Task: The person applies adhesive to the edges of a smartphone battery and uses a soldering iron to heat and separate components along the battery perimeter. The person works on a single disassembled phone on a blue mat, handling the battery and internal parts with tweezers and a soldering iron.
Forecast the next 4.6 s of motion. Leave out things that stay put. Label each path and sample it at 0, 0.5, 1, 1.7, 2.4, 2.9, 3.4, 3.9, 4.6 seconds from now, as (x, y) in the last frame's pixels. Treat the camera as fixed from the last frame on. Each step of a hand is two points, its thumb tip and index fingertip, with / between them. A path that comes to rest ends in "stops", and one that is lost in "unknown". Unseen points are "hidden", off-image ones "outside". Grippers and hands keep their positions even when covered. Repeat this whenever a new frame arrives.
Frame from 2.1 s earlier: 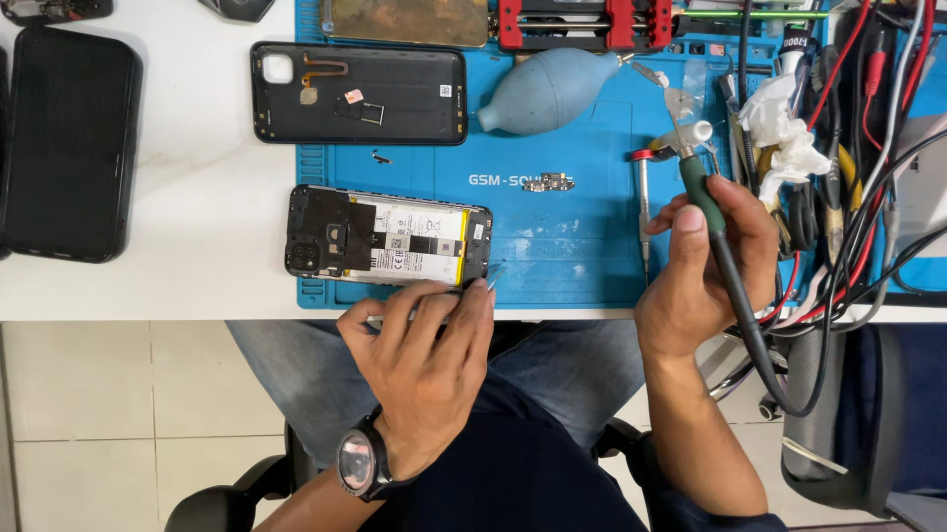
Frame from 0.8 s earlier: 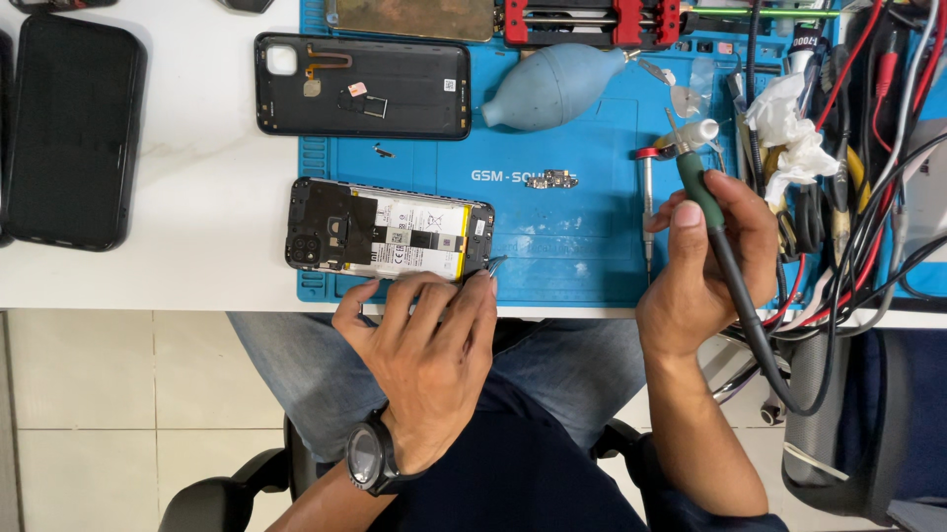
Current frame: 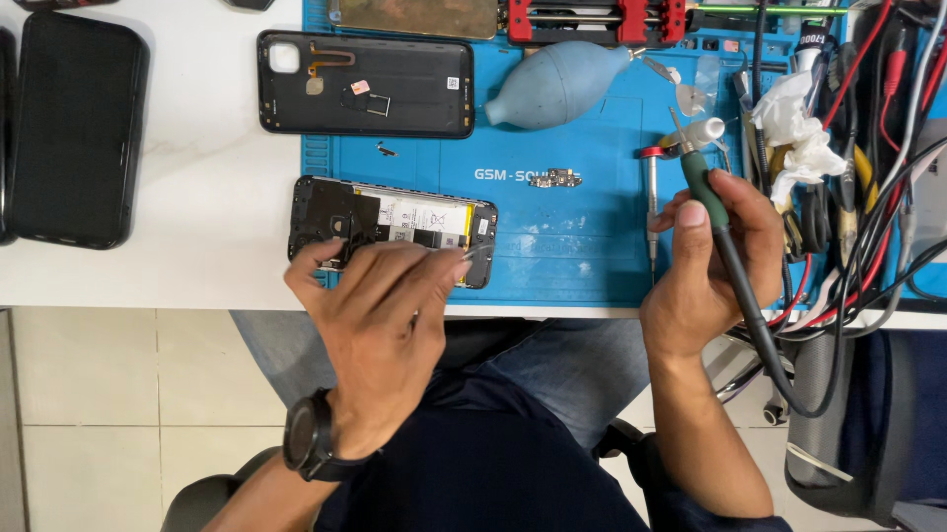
soldering iron with green grip: (722, 233) (677, 306) (623, 290) (616, 301) (620, 301) (618, 300) (618, 299) (620, 301) (608, 301)
left hand: (453, 256)/(466, 265) (433, 238)/(452, 261) (423, 235)/(452, 249) (447, 230)/(453, 252) (454, 235)/(452, 250) stops
right hand: (698, 205)/(722, 183) (627, 290)/(631, 273) (574, 279)/(577, 267) (570, 289)/(572, 276) (573, 290)/(577, 275) (573, 289)/(579, 275) (573, 290)/(578, 273) (572, 289)/(578, 274) (563, 289)/(565, 277)

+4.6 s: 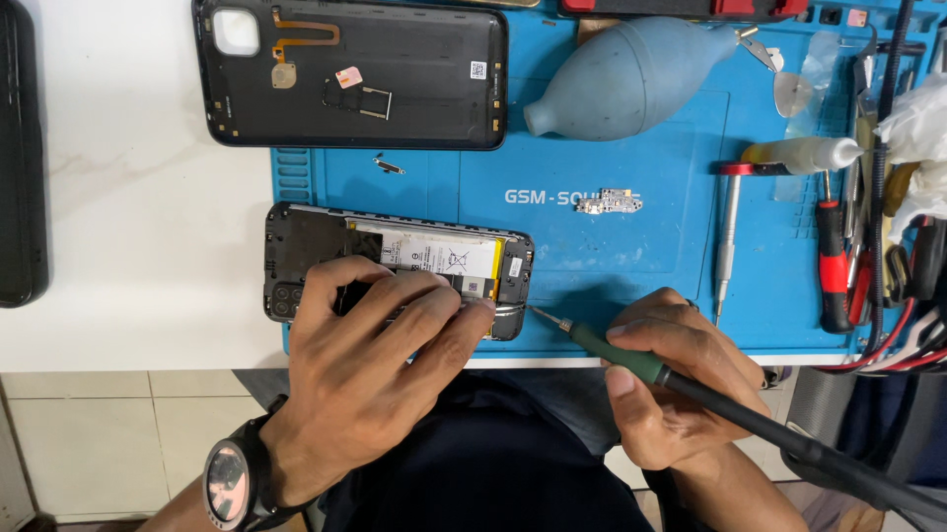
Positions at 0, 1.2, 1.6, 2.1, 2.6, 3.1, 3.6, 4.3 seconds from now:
soldering iron with green grip: (678, 383) (678, 379) (680, 379) (676, 380) (670, 384) (666, 390) stops
left hand: (476, 296)/(476, 314) (482, 303)/(474, 317) (484, 303)/(475, 319) (486, 309)/(477, 317) (489, 314)/(477, 317) (479, 312)/(473, 322) stops
right hand: (619, 363)/(616, 336) (620, 364)/(617, 339) (620, 366)/(621, 339) (619, 364)/(615, 338) (617, 362)/(609, 343) (616, 366)/(605, 347) stops

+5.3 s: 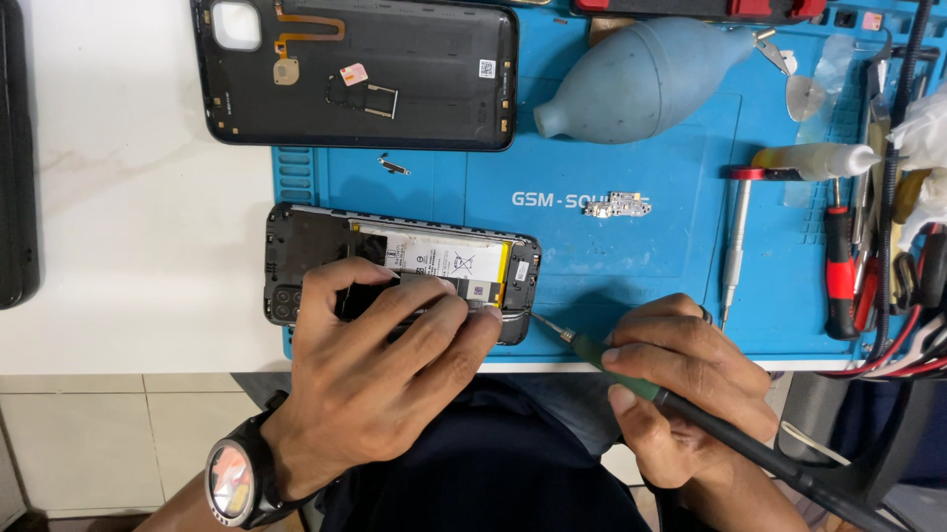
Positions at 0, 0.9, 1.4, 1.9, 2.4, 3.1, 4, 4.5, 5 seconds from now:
soldering iron with green grip: (670, 402) (675, 402) (673, 401) (666, 406) (667, 407) (675, 407) (695, 328) (681, 352) (673, 359)
right hand: (626, 380)/(611, 357) (629, 379)/(616, 357) (626, 377)/(612, 356) (623, 377)/(608, 365) (620, 378)/(609, 364) (629, 383)/(619, 360) (658, 304)/(647, 308) (630, 326)/(640, 331) (620, 332)/(621, 324)

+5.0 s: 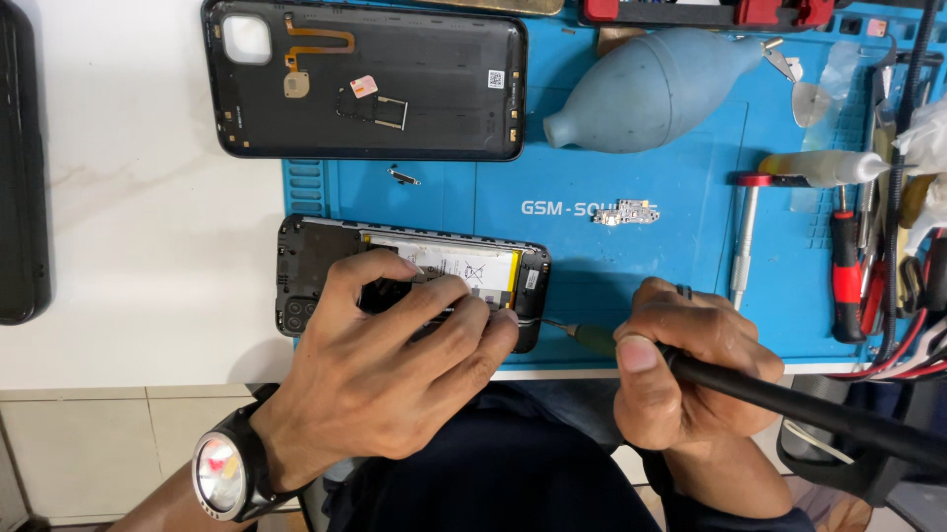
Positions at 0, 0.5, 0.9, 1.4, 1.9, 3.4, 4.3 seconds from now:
soldering iron with green grip: (685, 366) (680, 374) (674, 381) (670, 387) (669, 394) (763, 412) (801, 397)
curved metal tweezers: (522, 322) (522, 322) (523, 323) (522, 322) (522, 323) (523, 324) (521, 400)
left hand: (501, 324)/(496, 327) (506, 325)/(499, 326) (509, 327)/(497, 324) (507, 326)/(496, 325) (506, 330)/(498, 325) (503, 321)/(496, 325) (553, 394)/(536, 340)
right hand: (631, 339)/(631, 331) (625, 347)/(621, 334) (622, 353)/(618, 337) (620, 360)/(615, 342) (617, 363)/(614, 346) (784, 405)/(764, 387) (794, 380)/(780, 357)

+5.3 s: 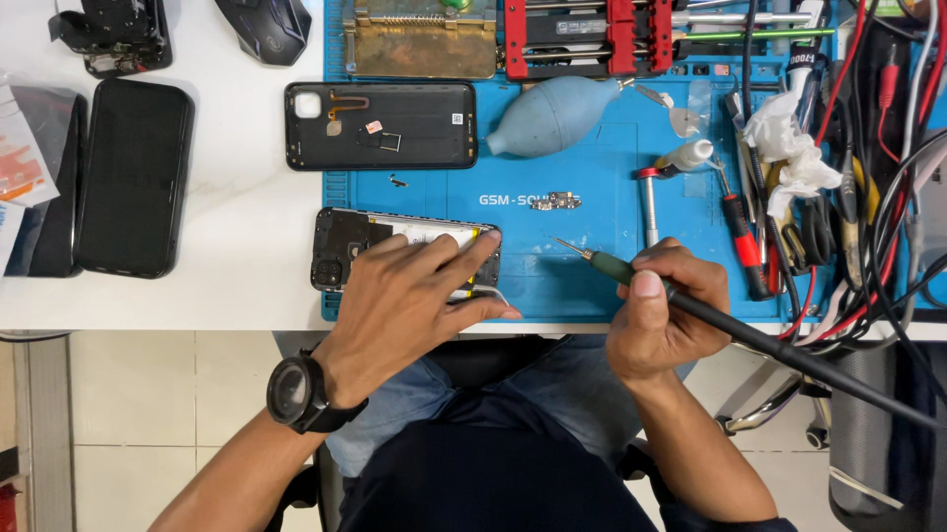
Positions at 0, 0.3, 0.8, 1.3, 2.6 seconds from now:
soldering iron with green grip: (669, 294) (667, 292) (729, 257) (714, 253) (728, 260)
curved metal tweezers: (482, 290) (485, 295) (490, 302) (494, 300) (485, 346)
left hand: (517, 316)/(493, 233) (518, 316)/(494, 241) (522, 321)/(497, 241) (525, 319)/(499, 243) (493, 306)/(500, 282)
right hand: (650, 274)/(646, 271) (649, 275)/(645, 270) (729, 257)/(733, 239) (712, 252)/(719, 238) (719, 247)/(716, 231)

